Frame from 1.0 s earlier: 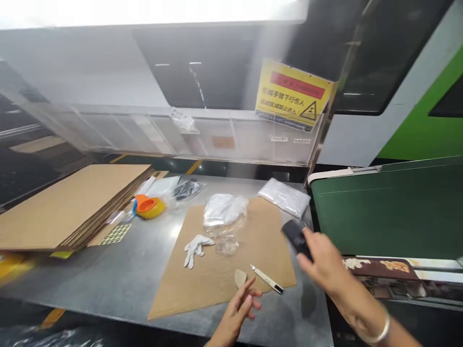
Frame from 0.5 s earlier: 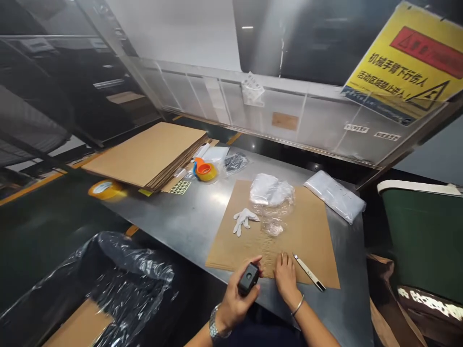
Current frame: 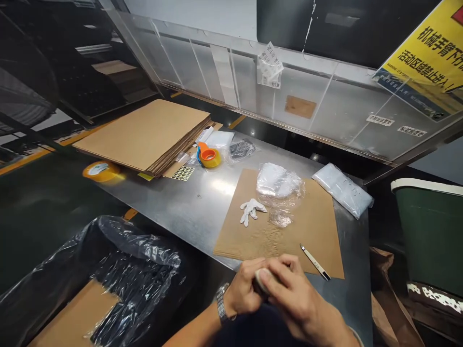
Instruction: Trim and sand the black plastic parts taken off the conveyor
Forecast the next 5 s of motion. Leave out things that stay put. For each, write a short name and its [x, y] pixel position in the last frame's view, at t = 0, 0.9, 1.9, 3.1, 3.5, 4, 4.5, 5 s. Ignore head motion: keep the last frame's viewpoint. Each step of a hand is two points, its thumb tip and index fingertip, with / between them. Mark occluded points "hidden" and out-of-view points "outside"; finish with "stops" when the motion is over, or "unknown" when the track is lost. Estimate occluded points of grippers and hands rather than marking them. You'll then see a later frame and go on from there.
black plastic casing: [258, 285] [258, 291] [257, 277] hidden [255, 276] [249, 293] [260, 291] [262, 295]
beige sanding block: [261, 280] [272, 274] [258, 304] [259, 306] [282, 262] [281, 255] stops
left hand: [274, 285]/[284, 283] [258, 254]/[279, 250] [254, 243]/[268, 252] unknown
right hand: [279, 300]/[259, 277] [274, 294]/[270, 268] [264, 326]/[246, 300] [271, 325]/[255, 307] [282, 266]/[283, 253] [297, 252]/[295, 247] [268, 298]/[263, 289] [270, 300]/[266, 294]

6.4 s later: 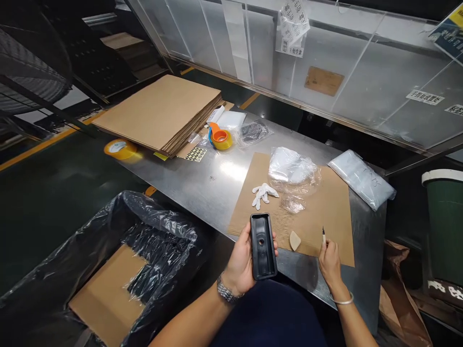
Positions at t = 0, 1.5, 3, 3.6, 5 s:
black plastic casing: [263, 247] [251, 243] [254, 249] [257, 248] [255, 245]
white utility knife: [324, 244] [285, 284] [287, 284] [287, 287] [287, 281]
left hand: [254, 224]/[272, 231] [239, 223]/[251, 212] [246, 225]/[262, 224] [251, 224]/[264, 220] [243, 223]/[257, 215]
right hand: [324, 244]/[322, 242] [288, 291]/[286, 274] [289, 283]/[294, 297] [290, 284]/[294, 298] [286, 282]/[284, 296]

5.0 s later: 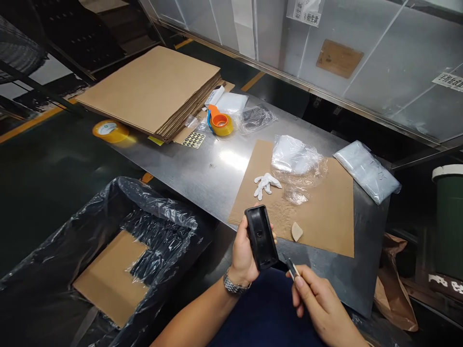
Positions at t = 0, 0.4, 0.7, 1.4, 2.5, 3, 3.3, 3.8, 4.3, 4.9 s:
black plastic casing: [261, 238] [258, 235] [257, 236] [252, 239] [237, 240] [243, 237] [245, 235] [266, 245] [278, 251] [280, 274]
white utility knife: [297, 279] [281, 290] [279, 290] [276, 293] [269, 288] [272, 284] [290, 262] [317, 238] stops
left hand: [248, 216]/[263, 207] [243, 217]/[254, 204] [241, 218]/[252, 204] [233, 224]/[243, 206] [211, 237]/[221, 210] [219, 229]/[231, 208] [227, 221]/[245, 213] [261, 221]/[277, 229] [279, 233]/[288, 246] [282, 237]/[298, 261]
right hand: [295, 278]/[291, 290] [279, 288]/[283, 311] [278, 288]/[281, 311] [275, 291]/[274, 314] [286, 297]/[274, 275] [287, 295]/[276, 269] [295, 269]/[290, 253] [318, 234]/[319, 230] [266, 286]/[259, 284] [285, 247]/[278, 246]

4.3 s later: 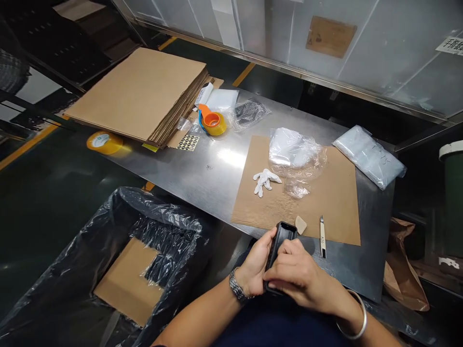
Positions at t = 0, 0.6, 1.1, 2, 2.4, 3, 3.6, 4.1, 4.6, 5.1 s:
black plastic casing: [279, 249] [283, 271] [282, 274] [275, 250] [270, 238] [258, 218] [267, 204] [277, 205] [274, 200] [289, 210]
left hand: [279, 230]/[289, 243] [282, 234]/[300, 257] [281, 237]/[301, 264] [272, 226]/[283, 224] [266, 216]/[276, 212] [250, 200]/[267, 205] [269, 192]/[273, 194] [276, 192]/[280, 193] [276, 191]/[277, 188] [280, 213]/[287, 205]
right hand: [269, 286]/[261, 284] [285, 244]/[279, 244] [289, 238]/[282, 234] [282, 241]/[281, 226] [280, 223]/[276, 219] [267, 216]/[262, 201] [297, 167]/[295, 167] [294, 159]/[295, 160] [278, 179]/[283, 171] [295, 187]/[294, 186]

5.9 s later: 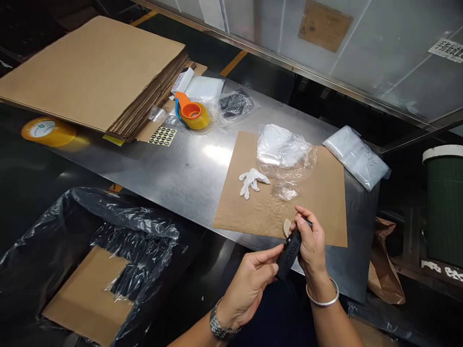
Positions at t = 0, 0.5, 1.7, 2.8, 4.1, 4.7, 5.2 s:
black plastic casing: [291, 251] [288, 256] [278, 239] [267, 224] [265, 219] [269, 206] [269, 206]
left hand: [283, 265]/[287, 246] [281, 268]/[286, 252] [270, 247]/[274, 236] [259, 224]/[266, 222] [251, 225]/[255, 214] [249, 220]/[251, 217] [258, 196]/[260, 194]
right hand: [299, 218]/[296, 209] [295, 223]/[294, 212] [282, 206]/[281, 201] [270, 195]/[272, 194] [267, 192]/[268, 191] [283, 154]/[284, 156] [290, 159]/[287, 162]

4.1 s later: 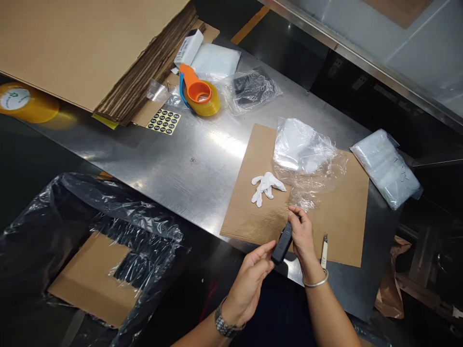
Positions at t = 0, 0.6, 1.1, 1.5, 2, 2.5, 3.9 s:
black plastic casing: [284, 242] [288, 225] stops
small clear plastic bag: hidden hidden [308, 157] [308, 157] [303, 200] [280, 226] [254, 230]
left hand: [274, 259]/[276, 241] [264, 238]/[264, 230] [277, 213]/[278, 209] [295, 207]/[296, 202] [299, 191]/[300, 187] [266, 210]/[273, 207] [249, 232]/[255, 225]
right hand: [290, 211]/[289, 208] [308, 162]/[308, 164] [316, 170]/[311, 171] [309, 159]/[310, 160] [294, 212]/[286, 210] [305, 223]/[299, 230] [285, 232]/[286, 226]

